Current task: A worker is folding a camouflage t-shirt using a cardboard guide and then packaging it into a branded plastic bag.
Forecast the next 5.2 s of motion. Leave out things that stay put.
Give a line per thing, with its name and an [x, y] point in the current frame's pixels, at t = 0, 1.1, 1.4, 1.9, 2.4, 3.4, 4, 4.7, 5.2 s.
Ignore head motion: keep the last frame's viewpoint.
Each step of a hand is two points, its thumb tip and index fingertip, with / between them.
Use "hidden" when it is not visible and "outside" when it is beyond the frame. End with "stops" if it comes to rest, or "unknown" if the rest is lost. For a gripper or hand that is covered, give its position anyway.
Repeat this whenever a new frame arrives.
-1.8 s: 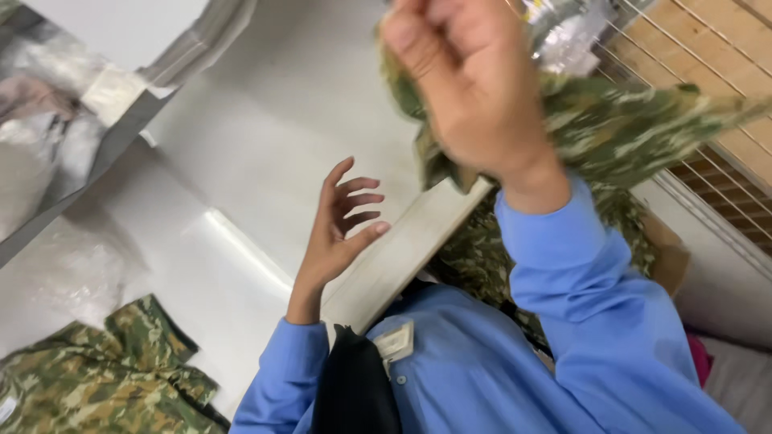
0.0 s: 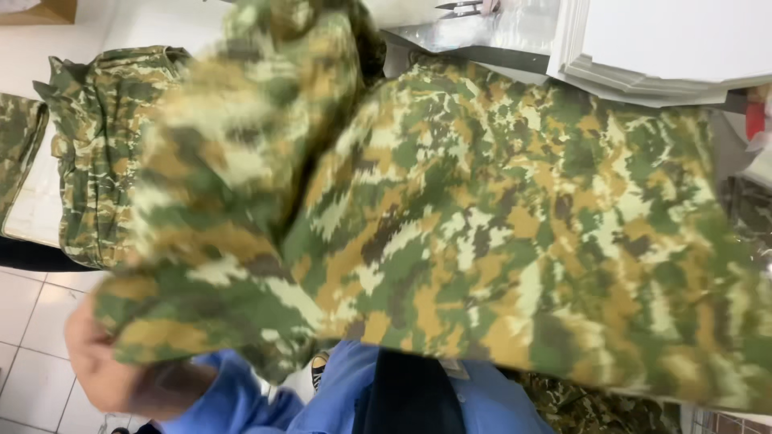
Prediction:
camouflage t-shirt: [458, 217] [469, 223] [469, 218] [472, 217] [464, 224] [488, 227] [498, 192] [484, 231] [487, 217]
left hand: [176, 342]/[176, 281] [451, 237]/[440, 201] [478, 204]/[473, 168] [532, 177]/[537, 147] [507, 193]/[513, 163] [425, 136]/[422, 119] [381, 126]/[376, 109] [335, 270]/[311, 252] [361, 191]/[358, 182]
right hand: [687, 408]/[670, 380] [552, 144]/[560, 145] [591, 128]/[590, 130] [566, 175]/[570, 173] [527, 228]/[526, 229] [656, 184]/[658, 172] [619, 239]/[637, 235] [639, 350]/[659, 373] [657, 284]/[660, 286]

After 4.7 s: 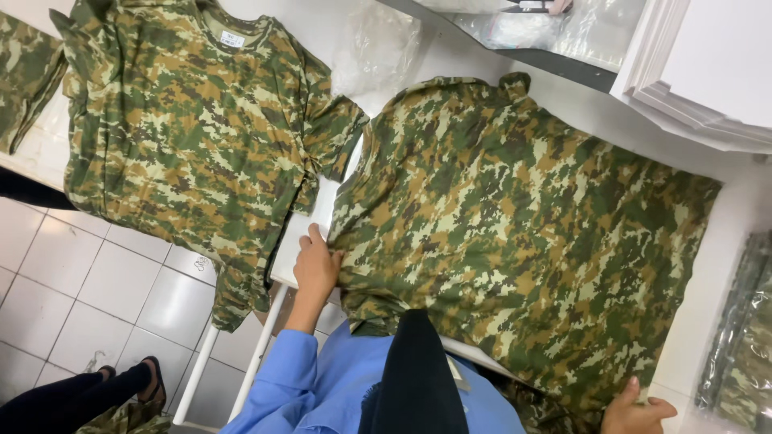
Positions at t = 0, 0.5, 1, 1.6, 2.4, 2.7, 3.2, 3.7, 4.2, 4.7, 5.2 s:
camouflage t-shirt: [513, 241] [509, 239] [507, 241] [517, 232] [508, 234] [495, 231] [530, 242] stops
white cardboard sheet: [724, 60] [724, 60] [724, 60] [724, 60] [724, 60] [724, 60] outside [680, 21] [545, 233] [460, 206] [430, 200]
left hand: [347, 253]/[325, 231] [388, 177]/[386, 167] [487, 115]/[465, 118] [462, 94]/[452, 65] [372, 212]/[360, 181] [429, 305]/[439, 267] [431, 317]/[436, 273] [474, 309]/[482, 231] [425, 277]/[445, 243] [349, 218]/[353, 216] [328, 229]/[331, 227]
right hand: [641, 382]/[658, 409] [678, 322]/[680, 324] [682, 187]/[692, 185] [678, 206]/[694, 202] [616, 324]/[638, 318] [689, 225]/[735, 207] [711, 124]/[736, 92] [684, 113]/[686, 94] [647, 238]/[671, 219] [526, 264]/[542, 255] [495, 249]/[513, 241]

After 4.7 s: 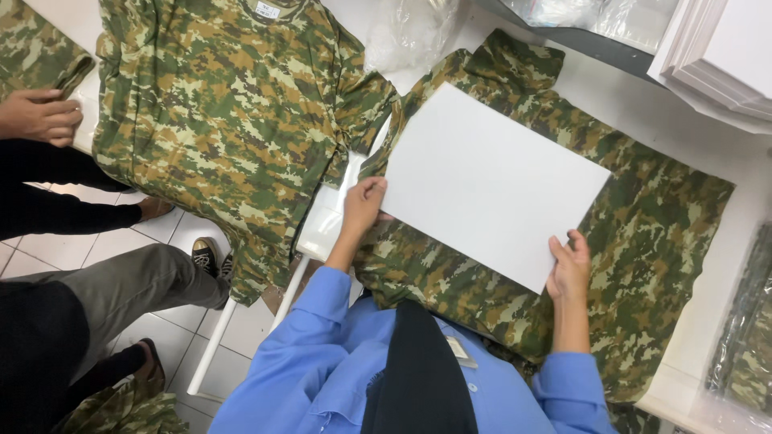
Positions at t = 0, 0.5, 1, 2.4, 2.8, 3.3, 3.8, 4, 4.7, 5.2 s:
camouflage t-shirt: [579, 223] [579, 223] [579, 223] [579, 223] [575, 233] [583, 221] [603, 215] [593, 212] [609, 213] [609, 212]
white cardboard sheet: [492, 184] [461, 178] [459, 182] [458, 177] [472, 174] [510, 140] stops
left hand: [384, 191]/[386, 190] [362, 202]/[364, 200] [360, 201]/[360, 202] [357, 200]/[350, 199] [405, 200]/[398, 204] [399, 181]/[388, 188] [397, 172]/[390, 187] [396, 174]/[386, 178] [501, 218]/[508, 185] [500, 218]/[504, 187]
right hand: [555, 243]/[572, 235] [524, 229]/[542, 222] [521, 241]/[536, 236] [522, 234]/[534, 237] [435, 294]/[436, 293] [609, 383]/[624, 366] [699, 328]/[697, 335] [675, 324]/[685, 330] [707, 328]/[713, 329] outside

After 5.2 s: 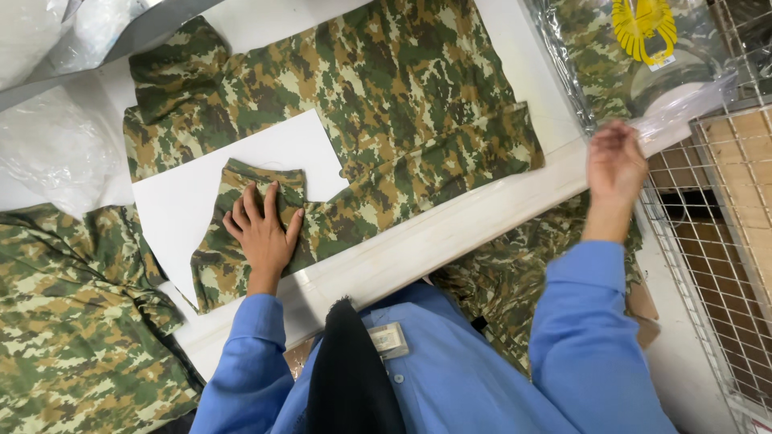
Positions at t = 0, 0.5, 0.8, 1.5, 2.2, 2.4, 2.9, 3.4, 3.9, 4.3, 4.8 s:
camouflage t-shirt: [350, 139] [348, 142] [338, 146] [341, 144] [334, 152] [326, 139] [326, 132] [306, 185] [333, 214] stops
left hand: [303, 217]/[276, 192] [268, 196]/[232, 181] [251, 182]/[231, 176] [245, 181]/[224, 184] [230, 180]/[203, 171] [208, 162]/[187, 159] [139, 82]/[130, 82] [183, 287]/[171, 281] [207, 295]/[200, 295] [223, 273]/[226, 274] [208, 266]/[217, 265]
right hand: [637, 137]/[635, 141] [528, 300]/[518, 293] [460, 129]/[462, 121] [286, 134]/[288, 137] [469, 242]/[473, 247] [433, 175]/[437, 172] [427, 6]/outside [462, 135]/[450, 115] [308, 218]/[305, 213] [245, 278]/[231, 273] [244, 289]/[225, 275]

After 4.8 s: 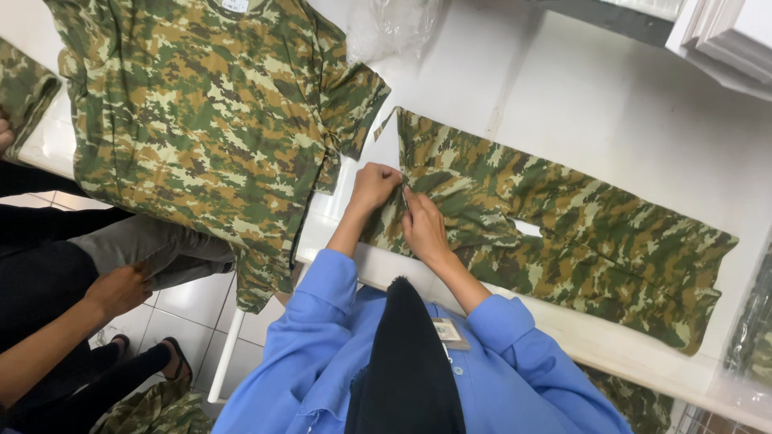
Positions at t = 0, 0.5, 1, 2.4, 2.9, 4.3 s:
camouflage t-shirt: [549, 235] [560, 203] [557, 208] [505, 230] [546, 235] [556, 240]
left hand: [403, 179]/[404, 184] [402, 186]/[398, 183] [403, 187]/[399, 184] [393, 191]/[378, 177] [434, 185]/[431, 160] [511, 244]/[510, 240]
right hand: [409, 219]/[406, 196] [408, 4]/outside outside [398, 175]/[397, 181] [611, 218]/[611, 203] [695, 312]/[708, 308]

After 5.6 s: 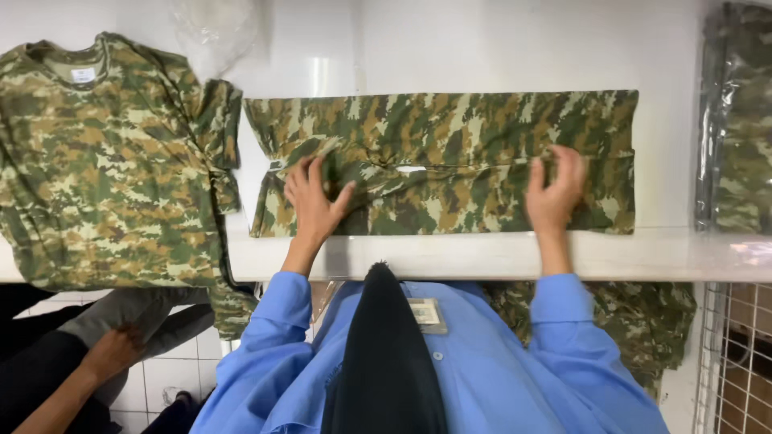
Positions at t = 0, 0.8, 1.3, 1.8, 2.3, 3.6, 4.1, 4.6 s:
camouflage t-shirt: [446, 163] [442, 159] [519, 153] [406, 152] [391, 142] [397, 128] [405, 126] [392, 137]
white cardboard sheet: [253, 163] [253, 163] [307, 142] [325, 137] [313, 121] [317, 85] [320, 80] [325, 74]
small clear plastic clip: [275, 164] [275, 164] [335, 142] hidden hidden hidden hidden hidden
left hand: [362, 194]/[334, 162] [404, 184]/[403, 164] [466, 177]/[467, 150] [300, 188]/[305, 180] [318, 194]/[299, 180] [450, 237]/[449, 236] [439, 249]/[442, 253] [417, 275]/[423, 258]
right hand: [532, 167]/[547, 156] [595, 150]/[626, 155] [725, 145]/[710, 119] [314, 152]/[332, 113] [430, 111]/[439, 92] [505, 112]/[508, 108] [522, 107]/[520, 111] [513, 151]/[513, 149]

